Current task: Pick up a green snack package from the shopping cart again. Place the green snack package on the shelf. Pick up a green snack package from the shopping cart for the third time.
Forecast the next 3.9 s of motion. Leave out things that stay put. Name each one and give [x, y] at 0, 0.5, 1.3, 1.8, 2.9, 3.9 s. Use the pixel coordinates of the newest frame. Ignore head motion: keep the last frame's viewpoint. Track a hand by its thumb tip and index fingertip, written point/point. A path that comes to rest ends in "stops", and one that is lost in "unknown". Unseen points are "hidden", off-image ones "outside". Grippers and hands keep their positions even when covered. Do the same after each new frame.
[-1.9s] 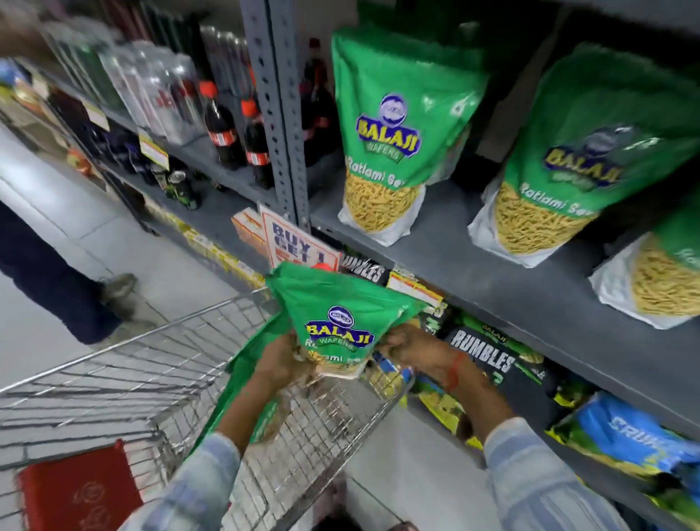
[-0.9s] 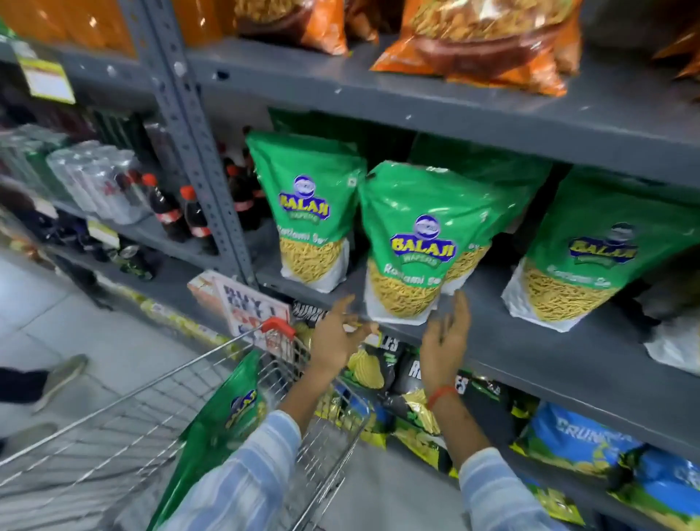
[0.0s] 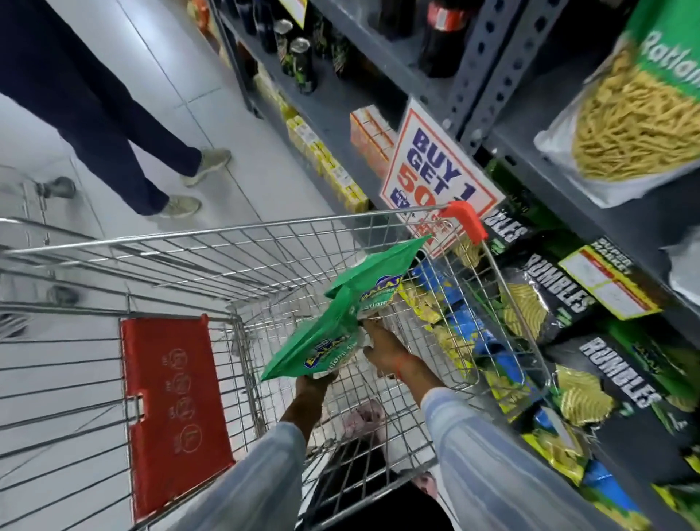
green Balaji Ratlami Sev pouch: [315, 345] [320, 349] hidden hidden hidden outside
green Balaji Ratlami Sev pouch: [378, 280] [378, 280] [378, 280] [378, 280] [380, 277] [444, 285]
left hand: [335, 380]/[320, 374] [337, 377]/[333, 372] [607, 391]/[588, 373] outside [383, 327]/[372, 329] [412, 336]/[397, 306]
right hand: [367, 346]/[358, 318] [374, 357]/[357, 320] outside outside [414, 308]/[420, 278] [481, 336]/[461, 302]

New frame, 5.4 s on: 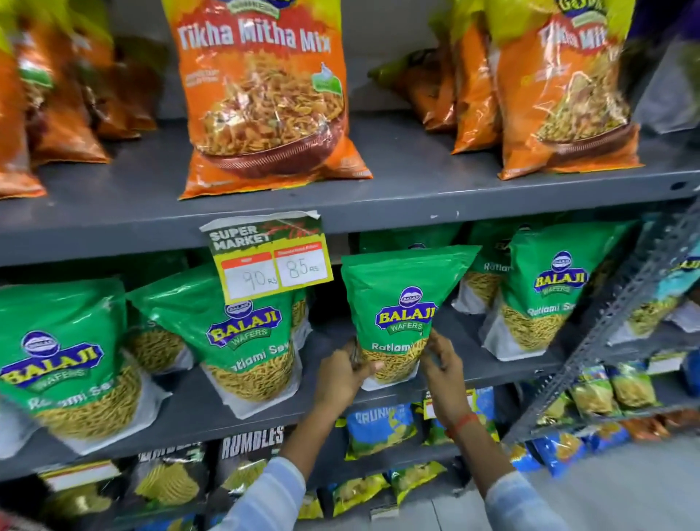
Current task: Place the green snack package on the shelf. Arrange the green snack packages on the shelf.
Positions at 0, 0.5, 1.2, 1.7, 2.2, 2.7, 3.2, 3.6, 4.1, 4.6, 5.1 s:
green Balaji Ratlami Sev pouch: [238, 334] [238, 334] [238, 334] [238, 334] [238, 334] [238, 334] [238, 334] [238, 334] [264, 330] [276, 327] [264, 329]
green Balaji Ratlami Sev pouch: [402, 313] [404, 310] [404, 310] [404, 310] [397, 313] [426, 308] [421, 307] [432, 316] stops
left hand: [385, 361]/[367, 353] [440, 353]/[434, 336] [529, 347]/[496, 330] [482, 342]/[458, 309] [404, 376]/[376, 353] [431, 368]/[390, 354] [425, 370]/[375, 342] [298, 366]/[225, 360] [256, 396]/[240, 385] [261, 397]/[246, 373] [240, 393]/[205, 358]
right hand: [420, 350]/[420, 330] [478, 340]/[481, 318] [556, 334]/[559, 320] [516, 342]/[525, 317] [424, 360]/[421, 337] [446, 344]/[438, 328] [449, 337]/[458, 321] [369, 351]/[373, 314] [272, 374]/[281, 358] [280, 381]/[292, 355] [292, 382]/[313, 345]

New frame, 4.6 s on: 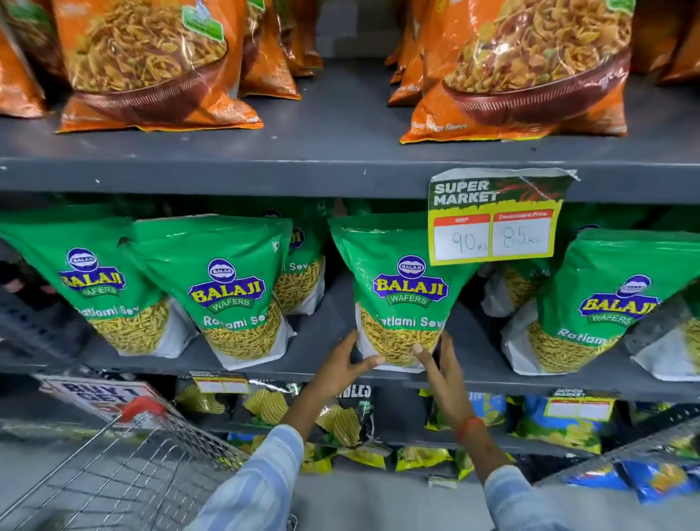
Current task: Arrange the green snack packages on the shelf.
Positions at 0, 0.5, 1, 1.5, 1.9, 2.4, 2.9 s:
green Balaji Ratlami Sev pouch: [227, 291] [227, 291] [227, 291] [267, 286] [267, 288] [259, 285] [259, 285]
left hand: [391, 356]/[365, 329] [377, 349]/[342, 309] [242, 344]/[174, 317] [255, 352]/[249, 327] [259, 353]/[240, 320] [134, 334]/[65, 324] [125, 339]/[94, 318]
right hand: [413, 346]/[422, 322] [439, 351]/[459, 318] [268, 345]/[300, 310] [267, 348]/[291, 324] [270, 348]/[309, 316] [155, 336]/[171, 297] [133, 336]/[162, 303]

